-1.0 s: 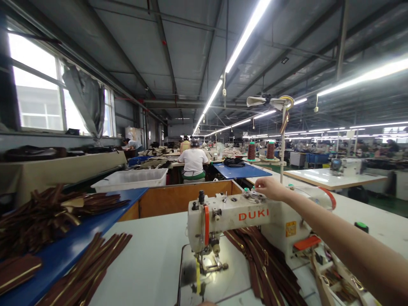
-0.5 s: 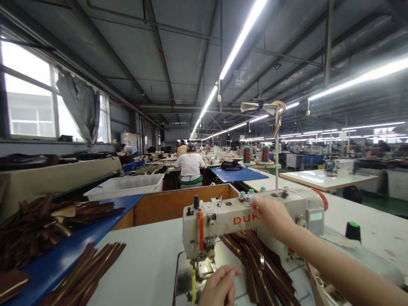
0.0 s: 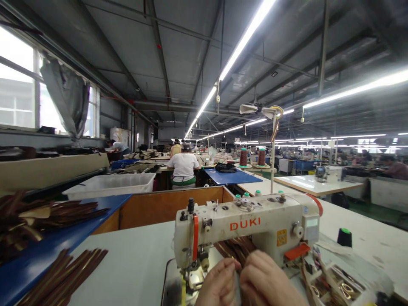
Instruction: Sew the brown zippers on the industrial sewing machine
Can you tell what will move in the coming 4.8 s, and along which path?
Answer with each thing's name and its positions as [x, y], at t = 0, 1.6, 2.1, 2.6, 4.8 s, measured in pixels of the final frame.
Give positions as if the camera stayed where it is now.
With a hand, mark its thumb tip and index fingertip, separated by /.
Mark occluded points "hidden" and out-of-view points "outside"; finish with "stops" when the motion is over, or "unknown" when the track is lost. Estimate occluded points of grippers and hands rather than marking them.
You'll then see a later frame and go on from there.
left hand: [230, 264]/[238, 266] [240, 270]/[241, 274] unknown
right hand: [246, 289]/[250, 301] [281, 192]/[274, 194] [320, 247]/[321, 250] [317, 240]/[320, 241] [310, 282]/[304, 273]

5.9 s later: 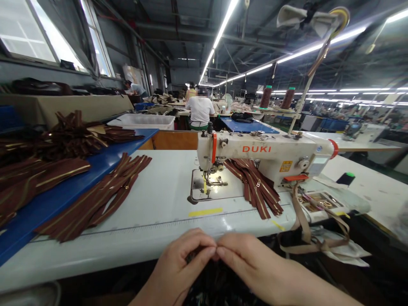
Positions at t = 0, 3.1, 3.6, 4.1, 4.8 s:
white fabric strip: [329, 182] outside [278, 238] [204, 223] [189, 224]
right hand: [220, 253]/[220, 271] outside [378, 245]/[355, 230] [250, 218]/[245, 210] [228, 217]/[221, 207]

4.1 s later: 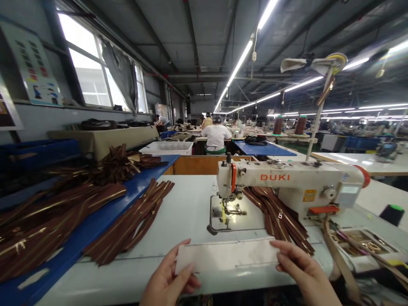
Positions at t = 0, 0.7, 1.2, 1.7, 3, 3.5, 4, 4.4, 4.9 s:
white fabric strip: [227, 256] [210, 254] [190, 275] [216, 251] [222, 236] [224, 236] [224, 238] stops
left hand: [195, 258]/[189, 242] [184, 261]/[185, 251] unknown
right hand: [277, 255]/[270, 245] [251, 252]/[244, 239] [202, 293]/[199, 304] [229, 281]/[231, 292] [226, 226]/[224, 219] [227, 222]/[224, 218] [226, 228]/[223, 225] [226, 229]/[224, 227] [229, 251]/[225, 249]

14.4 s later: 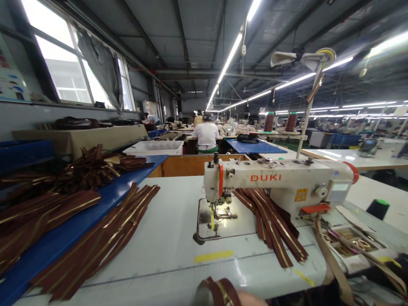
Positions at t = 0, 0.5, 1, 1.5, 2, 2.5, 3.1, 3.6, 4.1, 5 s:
brown zipper with gold teeth: hidden [193, 249] [208, 229] [211, 230] [212, 226] [212, 227] [212, 225] [211, 226] [212, 225] [216, 226]

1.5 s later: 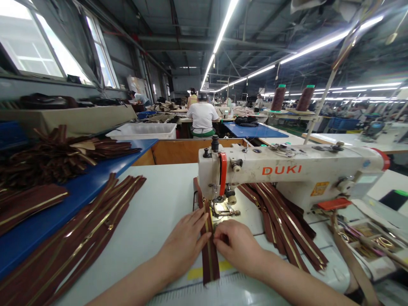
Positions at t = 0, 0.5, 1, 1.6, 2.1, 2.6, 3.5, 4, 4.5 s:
brown zipper with gold teeth: [208, 233] [210, 229] [210, 229] [209, 226] [209, 227] [209, 227] [214, 227] [213, 226] [213, 224]
left hand: [207, 233]/[210, 216] [210, 227]/[216, 218] [208, 230]/[214, 220] [209, 228]/[214, 217] [209, 229]/[214, 218] [211, 227]/[214, 217] [215, 231]/[217, 218] [214, 230]/[217, 218] [213, 244]/[220, 230]
right hand: [219, 240]/[217, 244] [217, 229]/[212, 227] [215, 233]/[213, 234] [228, 203]/[224, 206] unknown

